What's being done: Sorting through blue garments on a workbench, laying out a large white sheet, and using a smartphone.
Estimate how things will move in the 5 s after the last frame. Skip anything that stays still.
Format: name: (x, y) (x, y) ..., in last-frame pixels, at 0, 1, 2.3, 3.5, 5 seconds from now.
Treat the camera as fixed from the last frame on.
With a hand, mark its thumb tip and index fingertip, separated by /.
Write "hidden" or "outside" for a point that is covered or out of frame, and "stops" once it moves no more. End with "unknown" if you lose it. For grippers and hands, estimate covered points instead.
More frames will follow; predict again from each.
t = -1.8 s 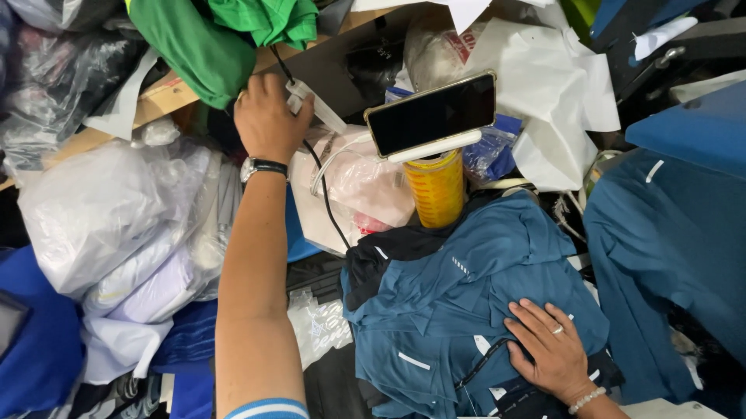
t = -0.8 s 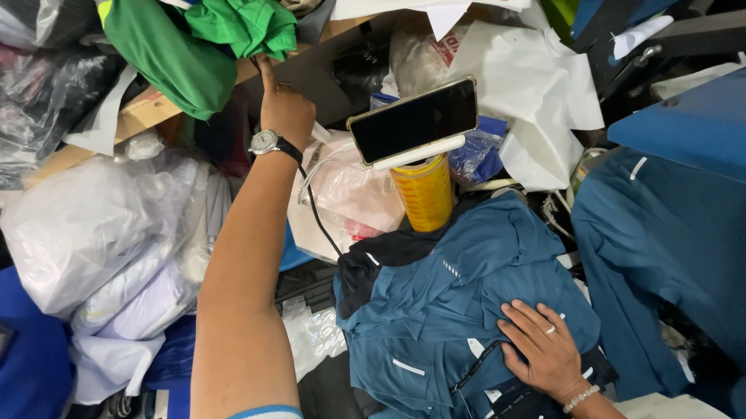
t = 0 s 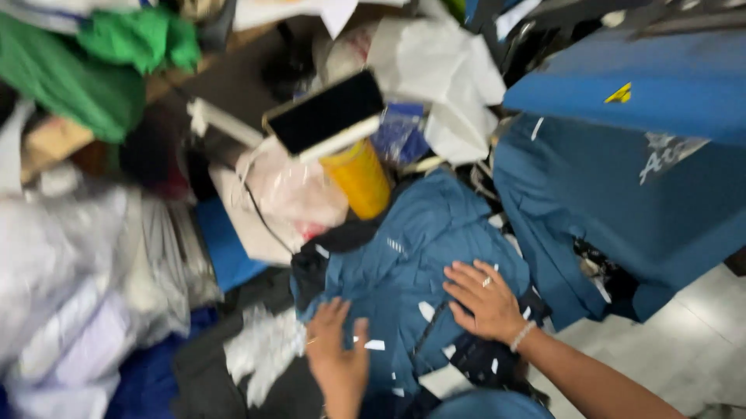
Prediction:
left hand: (361, 321)/(345, 303) (393, 339)/(366, 320) stops
right hand: (450, 301)/(443, 287) (456, 303)/(449, 289) (467, 276)/(458, 258) stops

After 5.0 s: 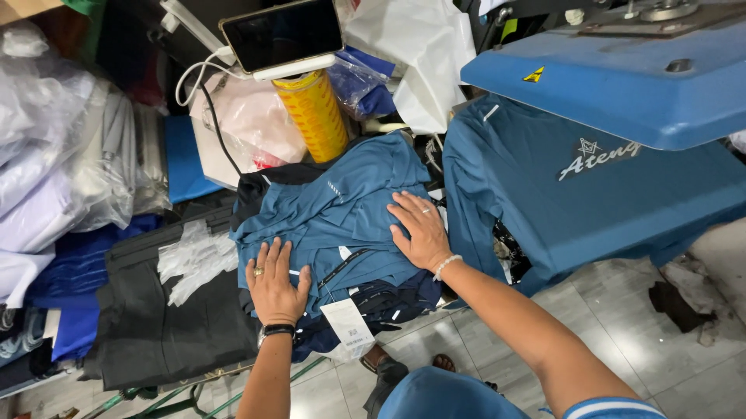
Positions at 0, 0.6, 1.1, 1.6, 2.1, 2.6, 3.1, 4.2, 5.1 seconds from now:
left hand: (306, 265)/(289, 243) (306, 265)/(289, 244) (317, 271)/(299, 246) (411, 336)/(405, 325) (416, 359)/(401, 316) (316, 256)/(292, 233) (309, 256)/(288, 237) stops
right hand: (391, 224)/(387, 206) (390, 224)/(387, 206) (389, 257)/(384, 235) (426, 377)/(395, 346) (429, 357)/(390, 349) (368, 242)/(369, 214) stops

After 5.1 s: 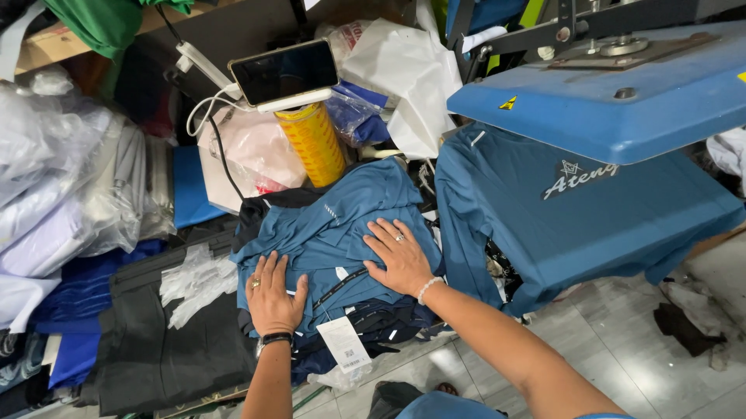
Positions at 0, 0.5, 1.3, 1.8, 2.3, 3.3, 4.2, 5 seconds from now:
right hand: (363, 260)/(363, 236) (364, 259)/(363, 236) (363, 259)/(363, 236) (363, 259)/(363, 236) (364, 258)/(362, 235) (364, 258)/(363, 236) (365, 252)/(364, 232) (414, 114)/(409, 102)

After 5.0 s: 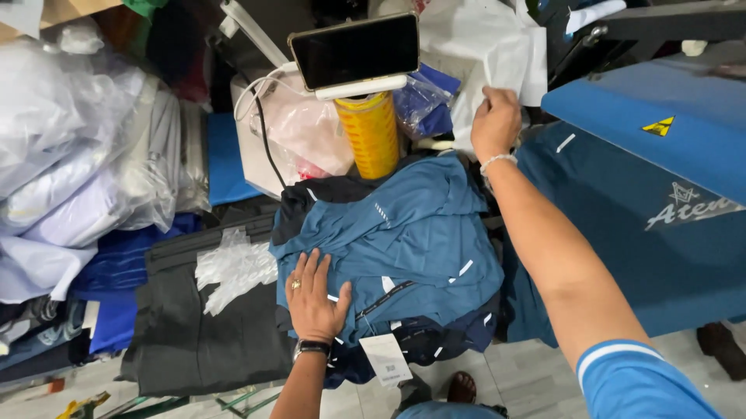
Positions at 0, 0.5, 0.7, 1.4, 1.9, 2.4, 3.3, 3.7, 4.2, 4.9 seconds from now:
large white sheet: (487, 64) (496, 221) (469, 285) (463, 366) (498, 368) (465, 333) (375, 254) (373, 251) (374, 256) (372, 258)
left hand: (349, 280)/(329, 257) (345, 275)/(331, 255) (346, 288)/(341, 261) (370, 363)/(361, 333) outside/(411, 363) (319, 369)/(322, 368) (266, 256)/(254, 273) (383, 290)/(365, 252) (390, 319)/(369, 249) (350, 322)/(336, 288)
right hand: (489, 101)/(484, 87) (432, 306)/(420, 309) (421, 341)/(407, 351) (517, 344)/(514, 323) (521, 380)/(515, 366) (560, 233)/(577, 251) (477, 159)/(485, 164) (398, 289)/(394, 278) (414, 339)/(411, 330) (411, 305)/(408, 278)

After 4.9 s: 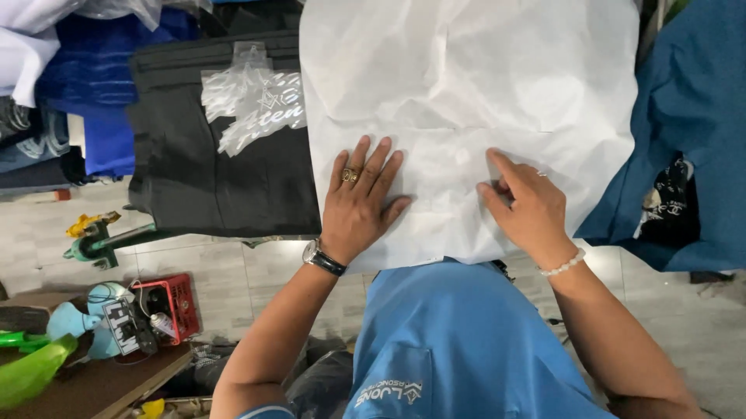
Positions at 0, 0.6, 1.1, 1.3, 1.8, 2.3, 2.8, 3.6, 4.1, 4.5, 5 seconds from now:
large white sheet: (464, 122) (464, 122) (464, 122) (464, 122) (464, 122) (464, 122) (464, 122) (464, 122) (464, 122) (456, 130) (448, 123)
left hand: (413, 196)/(403, 152) (407, 206)/(417, 190) (402, 194)/(387, 165) (404, 186)/(384, 137) (412, 199)/(371, 113) (417, 202)/(372, 113) (416, 201)/(379, 112) (435, 203)/(413, 109) (434, 202)/(402, 105) (430, 193)/(406, 104) (457, 144)/(459, 100)
right hand: (480, 186)/(489, 154) (418, 184)/(406, 158) (400, 174)/(388, 144) (402, 183)/(392, 164) (393, 181)/(391, 133) (400, 191)/(410, 129) (414, 204)/(411, 172) (435, 145)/(442, 131) (413, 148)/(413, 124) (401, 185)/(393, 151) (450, 135)/(468, 90)

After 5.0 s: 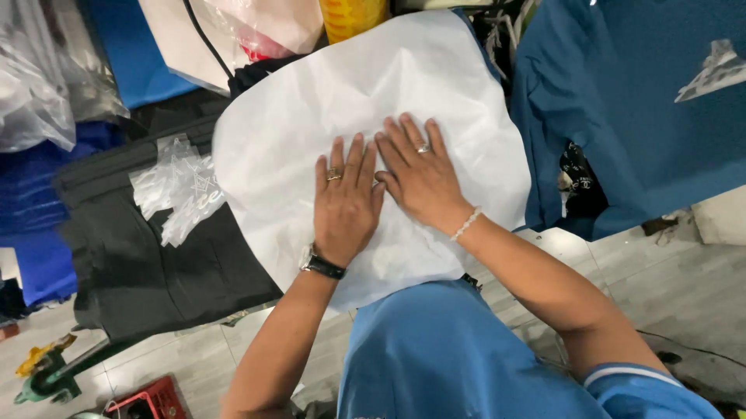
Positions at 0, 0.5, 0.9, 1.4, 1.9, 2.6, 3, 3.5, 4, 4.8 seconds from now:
left hand: (383, 182)/(372, 145) (361, 176)/(316, 129) (389, 182)/(348, 114) (394, 188)/(349, 114) (392, 187)/(352, 111) (392, 211)/(345, 151) (382, 203)/(343, 152) (383, 209)/(342, 154) (384, 207)/(344, 155) (380, 197)/(348, 153)
right hand: (375, 175)/(379, 134) (392, 142)/(402, 97) (368, 155)/(372, 104) (405, 194)/(401, 156) (418, 198)/(420, 159) (428, 189)/(429, 174) (431, 185)/(431, 175) (410, 176)/(409, 166) (411, 178)/(411, 165) (424, 183)/(410, 171)

